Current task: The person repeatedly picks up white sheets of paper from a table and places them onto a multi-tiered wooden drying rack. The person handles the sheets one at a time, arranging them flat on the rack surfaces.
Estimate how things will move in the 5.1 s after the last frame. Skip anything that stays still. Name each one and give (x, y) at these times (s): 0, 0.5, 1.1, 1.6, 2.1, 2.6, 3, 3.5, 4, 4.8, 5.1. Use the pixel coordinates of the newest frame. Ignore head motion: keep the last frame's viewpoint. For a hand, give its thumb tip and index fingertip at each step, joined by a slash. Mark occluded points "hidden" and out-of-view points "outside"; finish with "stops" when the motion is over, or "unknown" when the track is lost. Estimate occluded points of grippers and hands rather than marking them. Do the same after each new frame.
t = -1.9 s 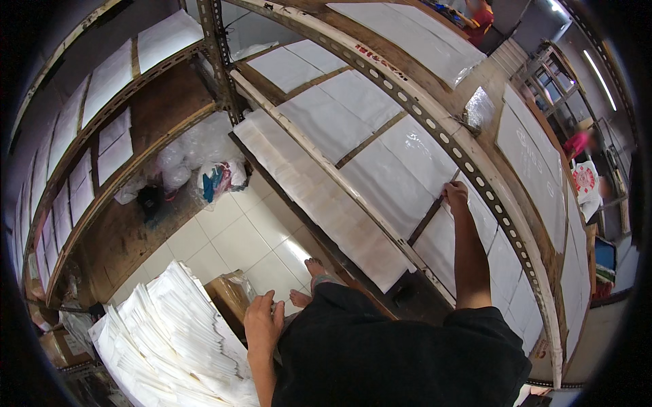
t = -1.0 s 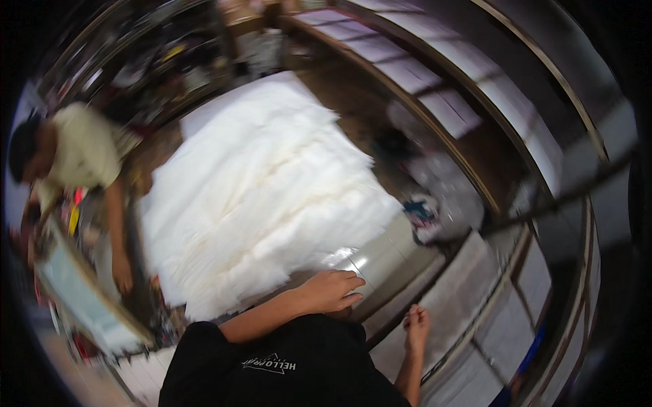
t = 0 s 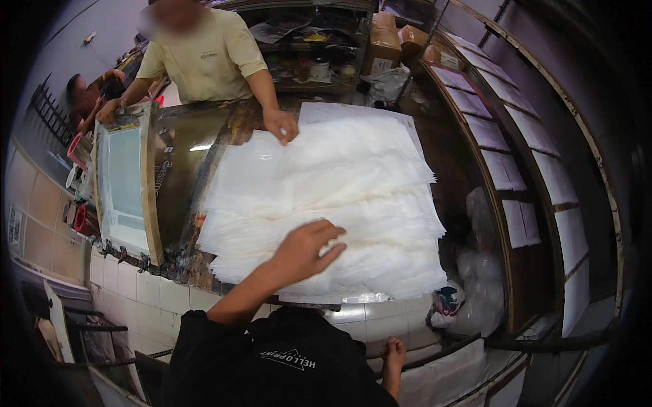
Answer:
white printed sheet: (255, 167) (287, 151) (275, 150) (393, 164) (440, 344) outside outside outside stops
left hand: (341, 246)/(342, 233) (325, 164)/(315, 161) (297, 155)/(294, 150) (369, 191)/(379, 182) (392, 358)/(405, 357) (383, 361)/(396, 359) (375, 358)/(387, 356) (373, 359)/(386, 356) (378, 343)/(383, 333) (328, 203)/(321, 189) (326, 172)/(310, 173)
right hand: (392, 339)/(390, 341) (393, 342)/(391, 344) (385, 353)/(381, 355) (401, 325)/(415, 315) (414, 362)/(416, 358) outside outside outside (409, 371)/(409, 371) (424, 328)/(424, 326) (422, 329)/(422, 327)

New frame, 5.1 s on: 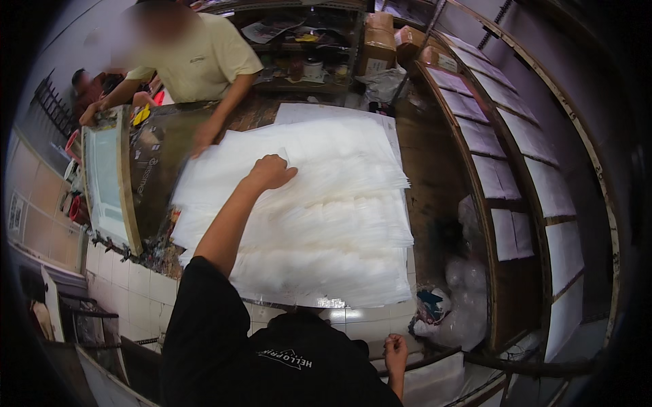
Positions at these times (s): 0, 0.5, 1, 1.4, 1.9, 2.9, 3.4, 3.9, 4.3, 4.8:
white printed sheet: (255, 156) (305, 133) (460, 296) (454, 378) outside outside outside stops
left hand: (293, 173)/(280, 173) (280, 141)/(277, 137) (407, 300)/(412, 299) (392, 367)/(404, 366) (350, 343)/(354, 341) (321, 338)/(323, 334) (351, 353)/(354, 348) (372, 306)/(372, 299) (319, 248)/(318, 242) (305, 226)/(302, 218)
right hand: (389, 339)/(390, 337) (392, 317)/(395, 314) (427, 316)/(438, 306) (432, 384)/(440, 381) outside outside outside (477, 343)/(475, 343) (461, 305)/(457, 306) (449, 307)/(446, 309)

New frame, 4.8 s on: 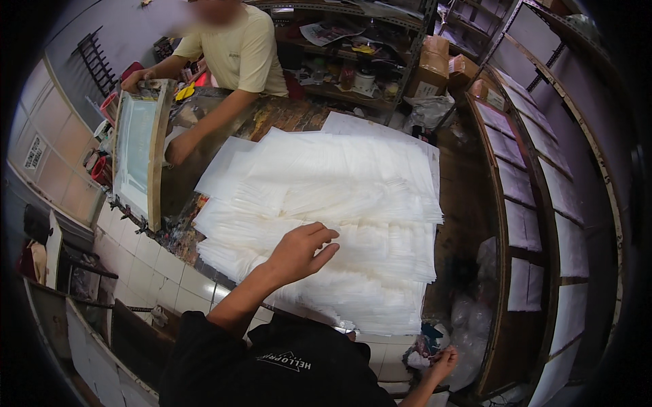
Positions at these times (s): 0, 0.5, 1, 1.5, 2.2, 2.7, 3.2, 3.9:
white printed sheet: (175, 140) (175, 140) (302, 154) (447, 207) outside outside outside hidden
left hand: (335, 248)/(335, 239) (309, 206)/(305, 195) (330, 175)/(326, 168) (402, 223)/(401, 221) (410, 351)/(423, 348) (402, 350)/(411, 350) (397, 351)/(406, 348) (340, 168)/(344, 157)
right hand: (450, 347)/(447, 349) (442, 340)/(440, 340) (431, 347)/(429, 348) (433, 324)/(448, 312) outside outside outside (466, 391)/(468, 390)

